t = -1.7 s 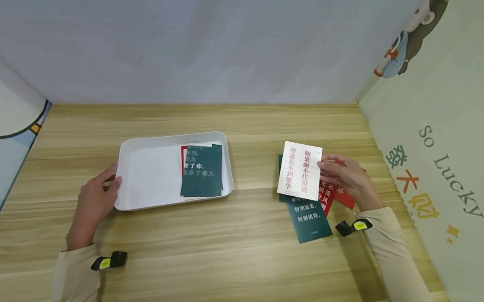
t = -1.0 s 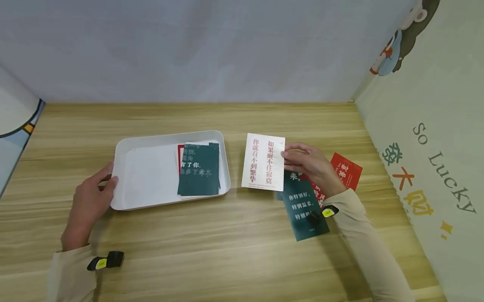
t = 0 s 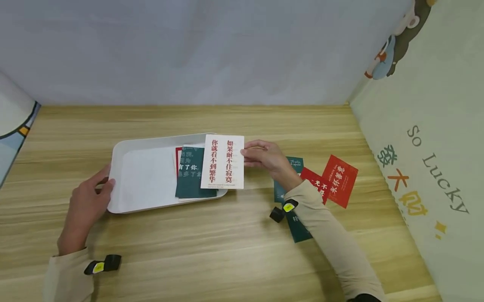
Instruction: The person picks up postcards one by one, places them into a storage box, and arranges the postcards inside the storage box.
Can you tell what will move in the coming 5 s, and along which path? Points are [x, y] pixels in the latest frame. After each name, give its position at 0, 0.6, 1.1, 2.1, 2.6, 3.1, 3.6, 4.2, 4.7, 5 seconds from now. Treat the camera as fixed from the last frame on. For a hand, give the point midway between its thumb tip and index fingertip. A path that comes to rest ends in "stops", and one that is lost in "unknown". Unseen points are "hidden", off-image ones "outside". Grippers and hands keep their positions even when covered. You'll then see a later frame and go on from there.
white postcard with red text: [223, 162] [202, 163] [198, 167] stops
right hand: [240, 150] [219, 150] [213, 149] [245, 154] [284, 162] [325, 162] [341, 169] [338, 173] stops

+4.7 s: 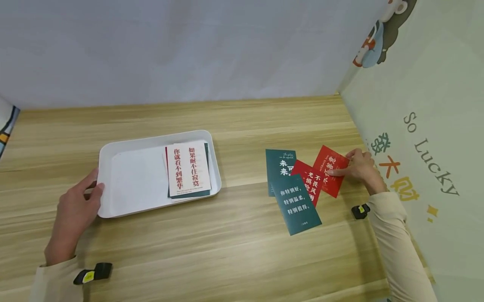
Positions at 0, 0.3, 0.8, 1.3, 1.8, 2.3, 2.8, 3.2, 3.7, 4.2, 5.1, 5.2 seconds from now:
red postcard reading 永怀善意: [330, 171] [330, 171] [329, 171] [330, 171] [329, 169] [329, 169] [326, 168] [323, 162] [322, 161] [324, 162] [341, 144] [336, 143]
right hand: [332, 164] [332, 164] [331, 163] [330, 163] [328, 162] [330, 158] [326, 158] [322, 159] [319, 159] [329, 154] [347, 139] [343, 138]

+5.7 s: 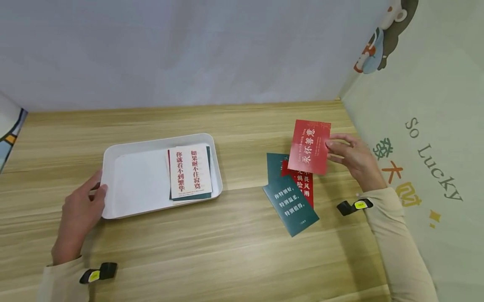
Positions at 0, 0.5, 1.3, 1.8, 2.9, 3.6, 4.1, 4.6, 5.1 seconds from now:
red postcard reading 永怀善意: [309, 147] [283, 147] [240, 157] [219, 173] [200, 208] stops
teal postcard with three text lines: [290, 206] [290, 206] [290, 206] [290, 206] [290, 206] [290, 206] [290, 206] [304, 215] [308, 212]
left hand: [107, 175] [107, 175] [111, 183] [113, 204] unknown
right hand: [319, 140] [294, 139] [253, 148] [232, 160] [218, 167] [270, 181] [304, 191] [306, 209] [308, 211]

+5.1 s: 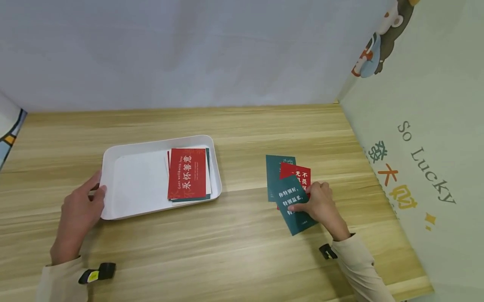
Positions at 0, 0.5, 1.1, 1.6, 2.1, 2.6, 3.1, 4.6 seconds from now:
teal postcard with three text lines: [293, 205] [296, 204] [298, 197] [297, 186] [283, 171] [254, 160] [225, 157] [195, 169]
right hand: [292, 198] [295, 196] [303, 186] [302, 180] [290, 167] [264, 157] [237, 154] [208, 156]

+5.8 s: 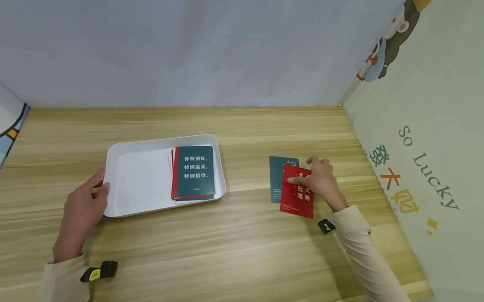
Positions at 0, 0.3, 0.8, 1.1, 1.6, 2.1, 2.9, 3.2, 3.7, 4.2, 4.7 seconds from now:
red postcard reading 不畏风雨: [297, 191] [297, 192] [296, 191] [297, 190] [297, 188] [295, 184] [266, 171] [251, 169] [223, 168] [206, 181] [219, 216]
left hand: [110, 174] [111, 173] [110, 174] [110, 174] [111, 174] [111, 174] [112, 173] [112, 173] [112, 174] [112, 184] [119, 204]
right hand: [293, 169] [298, 176] [299, 177] [300, 175] [304, 167] [302, 161] [276, 147] [263, 144] [237, 141] [214, 148] [222, 162]

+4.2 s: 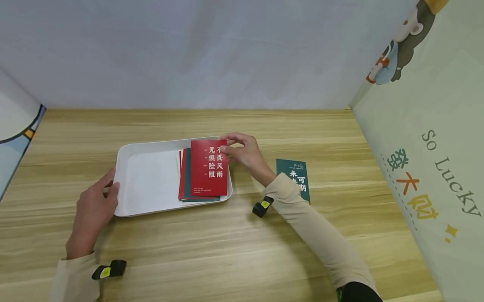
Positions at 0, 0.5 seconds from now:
red postcard reading 不畏风雨: [209, 168] [211, 190]
left hand: [120, 174] [125, 193]
right hand: [220, 144] [227, 158]

